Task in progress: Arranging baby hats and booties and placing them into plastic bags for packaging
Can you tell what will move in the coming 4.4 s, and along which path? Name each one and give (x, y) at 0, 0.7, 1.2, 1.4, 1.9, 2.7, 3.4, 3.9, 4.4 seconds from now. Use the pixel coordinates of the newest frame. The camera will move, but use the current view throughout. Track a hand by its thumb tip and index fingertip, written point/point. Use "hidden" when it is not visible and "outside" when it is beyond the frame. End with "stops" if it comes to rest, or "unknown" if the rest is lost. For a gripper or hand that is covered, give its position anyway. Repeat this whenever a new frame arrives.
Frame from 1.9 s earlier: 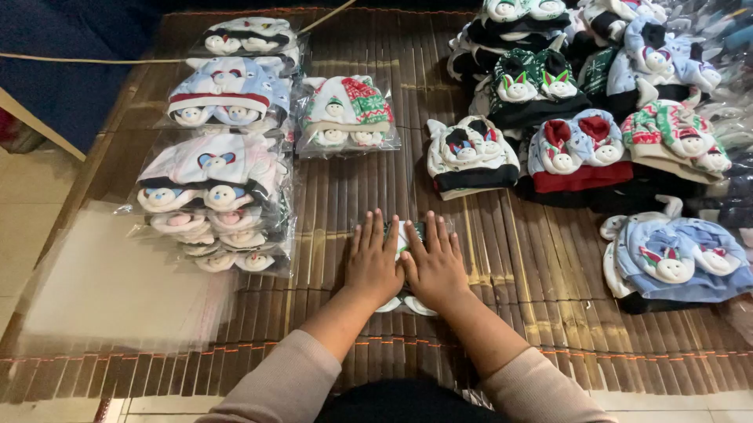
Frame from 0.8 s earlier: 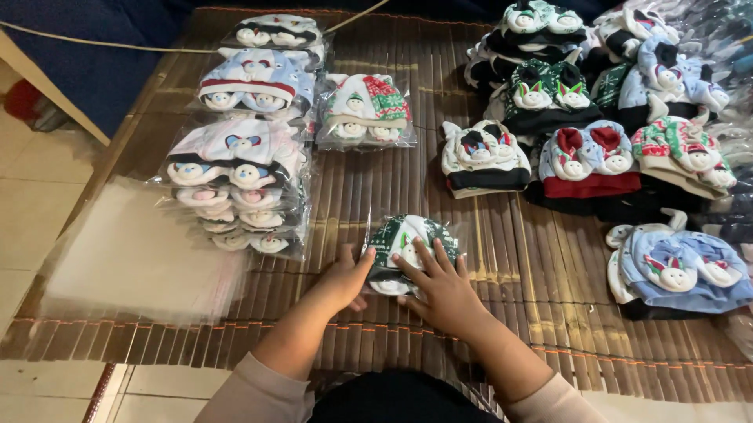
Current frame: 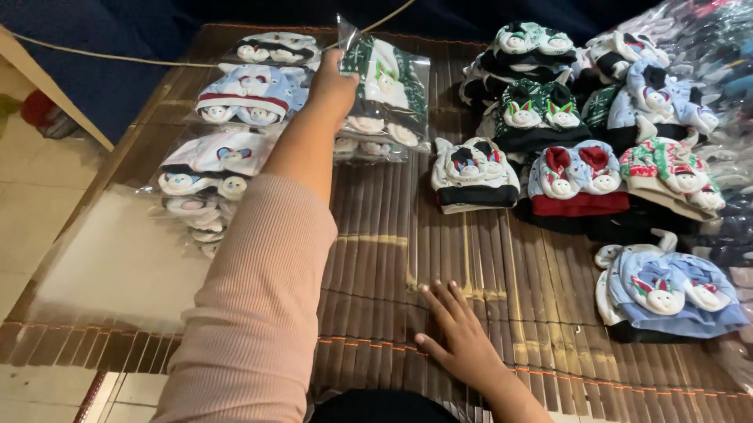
bagged green and white hat set: (384, 89) (367, 108) (358, 111) stops
white baby hat with black brim: (474, 181) (474, 181) (474, 181) (474, 181) (474, 181) (463, 170) (451, 145) (377, 298) (386, 292)
white bunny bootie: (464, 162) (464, 162) (464, 162) (464, 162) (464, 162) (460, 162) (412, 227) (369, 287) (380, 282)
white bunny bootie: (488, 159) (488, 159) (488, 159) (488, 159) (488, 159) (482, 153) (441, 213) (400, 272) (412, 268)
left hand: (352, 79)/(344, 53) (388, 115)/(368, 92) (404, 124)/(391, 90) (430, 225)/(429, 182) (353, 324)/(359, 290) (337, 333)/(344, 311) (345, 327)/(354, 308) (351, 310)/(349, 267) (382, 324)/(384, 287)
right hand: (418, 339)/(424, 289) (418, 340)/(424, 297) (424, 334)/(425, 292) (454, 275)/(458, 238) (473, 198)/(455, 166) (480, 183)/(464, 164) (482, 131)/(472, 108) (365, 345)/(364, 305) (408, 312)/(407, 272)

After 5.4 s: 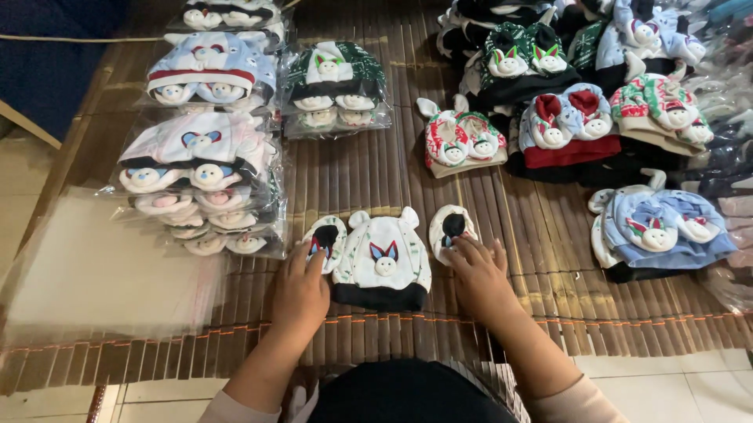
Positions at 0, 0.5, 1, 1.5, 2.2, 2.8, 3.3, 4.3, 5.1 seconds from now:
white baby hat with black brim: (384, 261) (392, 254) (407, 252) (412, 244) (418, 231) (417, 238) stops
white bunny bootie: (324, 243) (336, 244) (336, 244) (336, 244) (336, 244) (336, 244) (332, 251) (463, 251) (408, 281)
white bunny bootie: (452, 231) (457, 234) (460, 228) (491, 218) (429, 257) (439, 273) (447, 284) stops
left hand: (318, 274)/(324, 251) (371, 294)/(376, 265) (393, 287)/(388, 267) (405, 262)/(413, 245) (414, 241)/(419, 230) (419, 262)/(433, 245) (422, 267)/(405, 258) (409, 274)/(403, 270) (393, 274)/(401, 260)
right hand: (456, 270)/(445, 252) (431, 292)/(418, 271) (470, 266)/(453, 226) (500, 235)/(489, 216) (425, 298)/(421, 270) (439, 287)/(437, 272) (337, 287)/(331, 257) (484, 263)/(482, 244) (421, 299)/(412, 270)

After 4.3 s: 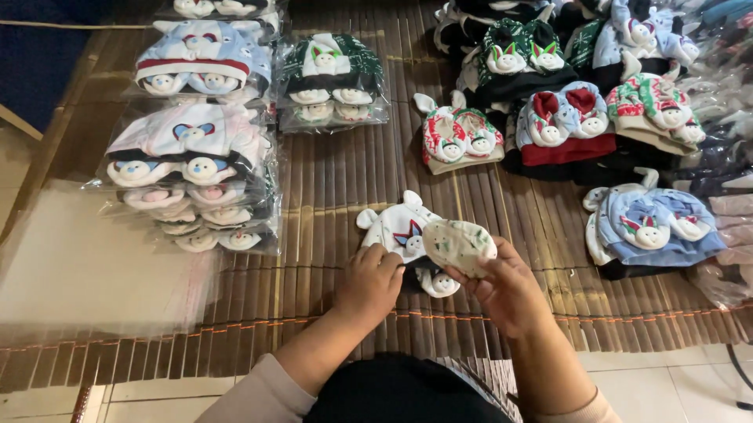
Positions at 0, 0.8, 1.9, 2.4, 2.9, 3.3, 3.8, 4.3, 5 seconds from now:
white bunny bootie: (459, 246) (403, 276) (389, 291) (389, 291) (389, 291) (389, 291) (389, 291) (389, 291) (382, 292)
white bunny bootie: (439, 281) (439, 281) (422, 288) stops
left hand: (404, 269)/(398, 265) (388, 268)/(396, 254) (375, 284)/(388, 273) (369, 274)/(379, 278) (394, 249)/(393, 223) (400, 249)/(387, 210) (392, 267)/(373, 216) (377, 251)/(349, 223) (380, 248)/(348, 246)
right hand: (479, 257)/(477, 239) (416, 294)/(407, 265) (421, 298)/(410, 284) (452, 280)/(447, 269) (429, 244)/(420, 221) (402, 244)/(403, 210) (416, 261)/(416, 219) (438, 254)/(444, 223) (422, 253)/(448, 248)

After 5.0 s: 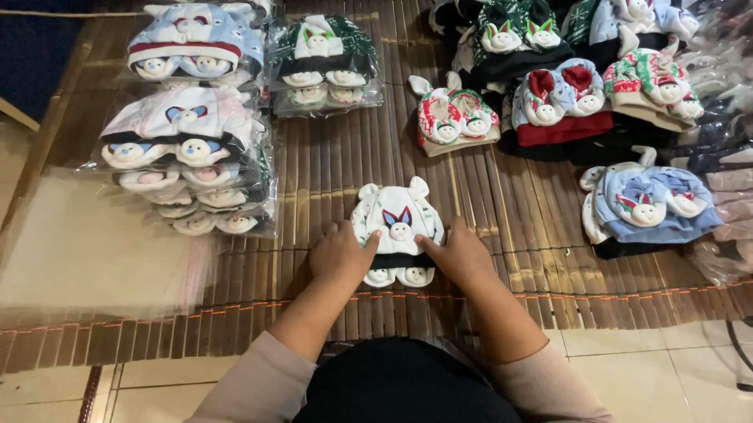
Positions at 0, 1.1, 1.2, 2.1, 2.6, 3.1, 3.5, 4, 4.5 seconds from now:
white baby hat with black brim: (398, 227) (389, 217) (387, 217) (420, 224) (424, 229) (467, 229) (507, 230) (503, 229) (502, 224)
clear plastic bag: hidden hidden hidden (72, 255) (72, 258) (315, 265) (397, 223) (372, 205) (368, 185)
left hand: (378, 234)/(347, 233) (391, 236)/(387, 209) (386, 235)/(383, 211) (191, 278)/(139, 262) (181, 309)/(178, 304) (358, 284)/(358, 272) (401, 280)/(400, 276) (394, 294)/(379, 254) (387, 258)/(396, 248)
right hand: (421, 239)/(447, 234) (401, 239)/(415, 209) (391, 242)/(411, 211) (434, 251)/(432, 216) (442, 254)/(441, 221) (484, 250)/(486, 219) (519, 254)/(526, 224) (513, 254)/(517, 223) (515, 251)/(518, 221)

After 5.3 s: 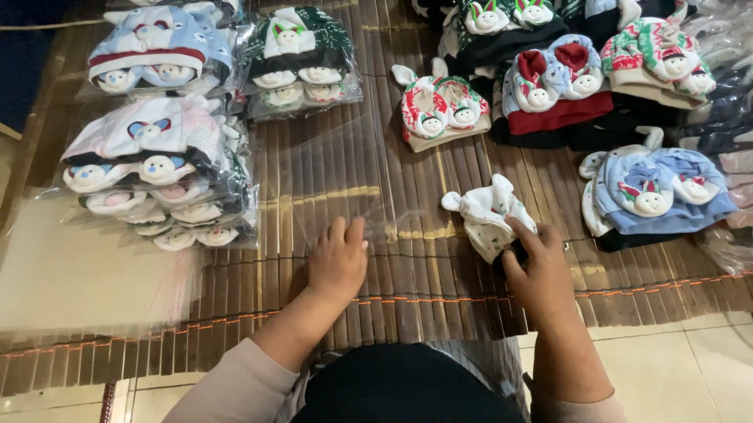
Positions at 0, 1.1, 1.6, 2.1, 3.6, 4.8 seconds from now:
white baby hat with black brim: (495, 223) (429, 258) (424, 238) (424, 237) (392, 219) (379, 215)
clear plastic bag: (347, 188) (360, 200) (360, 203) (361, 198) (362, 207) (350, 212)
left hand: (362, 247)/(359, 223) (387, 243)/(385, 231) (390, 237)/(396, 228) (395, 245)/(400, 234) (410, 261)/(411, 256) (418, 288)/(438, 257)
right hand: (507, 255)/(508, 220) (459, 284)/(446, 249) (440, 266)/(445, 238) (439, 265)/(449, 240) (411, 268)/(416, 250) (433, 261)/(428, 234)

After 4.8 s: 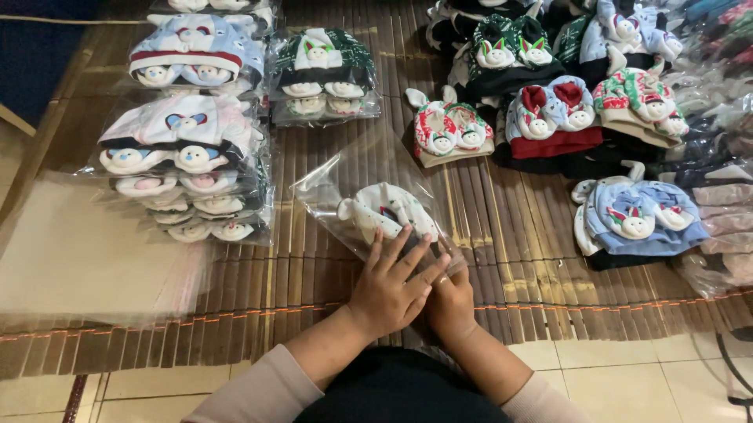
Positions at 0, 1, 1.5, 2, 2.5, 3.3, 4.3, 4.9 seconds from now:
white baby hat with black brim: (392, 216) (378, 215) (380, 219) (373, 217) (370, 220) (369, 203) (383, 230) (391, 226)
white bunny bootie: hidden hidden (391, 263) (377, 257) (355, 266) (348, 238) (355, 271) (363, 243)
white bunny bootie: hidden hidden (417, 250) (405, 252) (390, 265) (380, 245) (393, 279) (402, 257)
clear plastic bag: (374, 206) (373, 213) (377, 220) (374, 219) (371, 228) (369, 218) (384, 250) (401, 256)
left hand: (429, 284)/(451, 255) (408, 297)/(424, 270) (385, 290)/(401, 249) (368, 262)/(367, 236) (350, 283)/(341, 266) (343, 252)/(341, 243) (311, 294)/(333, 255) (356, 251)/(360, 220)
right hand: (440, 263)/(437, 237) (397, 300)/(395, 254) (447, 278)/(448, 243) (438, 262)/(443, 230) (417, 282)/(421, 245) (394, 256)/(409, 245) (458, 292)/(440, 257) (438, 254)/(445, 250)

